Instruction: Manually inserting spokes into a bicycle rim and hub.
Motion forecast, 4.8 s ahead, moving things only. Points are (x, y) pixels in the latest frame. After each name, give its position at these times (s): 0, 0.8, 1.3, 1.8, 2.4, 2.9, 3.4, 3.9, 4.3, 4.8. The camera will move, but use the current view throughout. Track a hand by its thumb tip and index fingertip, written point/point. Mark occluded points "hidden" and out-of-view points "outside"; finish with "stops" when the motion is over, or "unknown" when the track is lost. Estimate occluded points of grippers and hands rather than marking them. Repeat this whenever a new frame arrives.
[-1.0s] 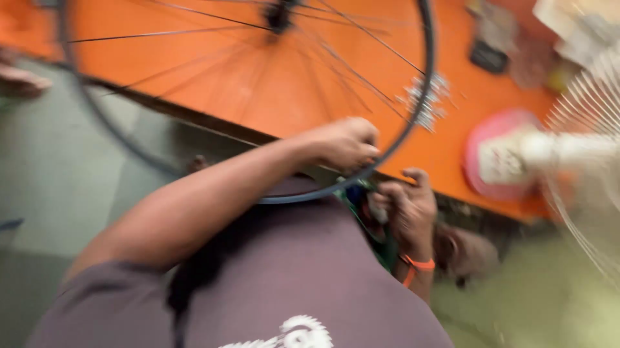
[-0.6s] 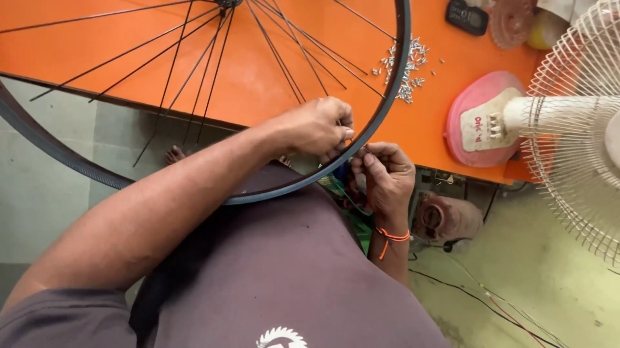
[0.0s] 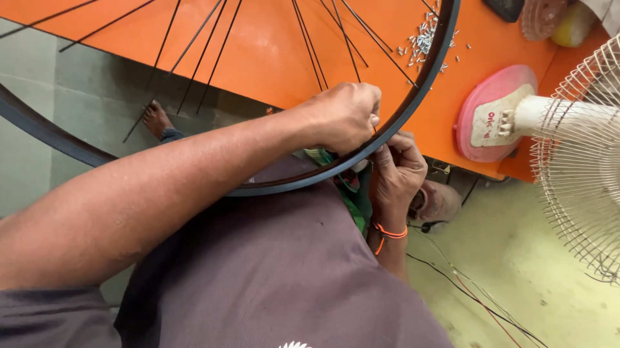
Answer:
black bicycle wheel with hub and spokes: (223, 2) (216, 2) outside outside outside outside outside outside outside outside
thin black spoke: (347, 43) (338, 42) (341, 14) (346, 17) (354, 22) (353, 25) (351, 35) (343, 36) stops
left hand: (377, 122)/(368, 119) (370, 127)/(362, 123) (382, 146)/(364, 146) (387, 150)/(364, 158) (396, 145)/(379, 147) (393, 136)/(371, 143) (395, 133)/(376, 141) (391, 132)/(365, 142) (390, 130)/(368, 140) (380, 143)/(371, 123)
right hand: (376, 144)/(379, 141) (370, 146)/(376, 147) (380, 144)/(387, 144) (386, 149)/(391, 149) (393, 153)/(401, 155) (389, 146)/(397, 147) (385, 147)/(394, 148) (420, 98)/(432, 91) (433, 50)/(433, 40) (441, 47)/(445, 51)

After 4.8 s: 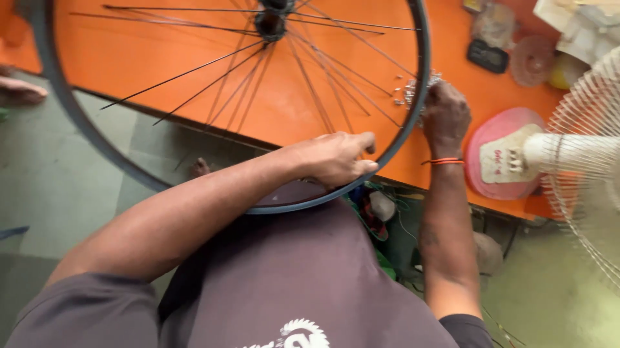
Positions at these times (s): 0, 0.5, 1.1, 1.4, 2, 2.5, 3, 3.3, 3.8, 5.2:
black bicycle wheel with hub and spokes: (254, 31) (256, 34) (256, 24) (259, 26) (269, 23) (258, 22) (255, 30) (257, 24) (252, 30) (260, 27)
thin black spoke: hidden hidden hidden hidden (253, 41) (229, 72) (266, 91) (278, 75) (292, 90) (313, 84)
left hand: (375, 167)/(369, 153) (328, 96)/(316, 62) (272, 66)/(266, 44) (258, 48)/(258, 30) (240, 67)/(231, 66) (208, 115)/(194, 111) (257, 151)/(260, 140) (267, 134)/(282, 88) (316, 169)/(307, 167) (366, 158)/(364, 165)
right hand: (428, 91)/(431, 94) (439, 86)/(443, 90) (430, 136)/(424, 141) (383, 168)/(381, 170) (374, 174)/(369, 165) (398, 126)/(395, 118) (399, 121)/(397, 115) (407, 124)/(409, 115) (415, 141)/(404, 145) (393, 182)/(391, 168)

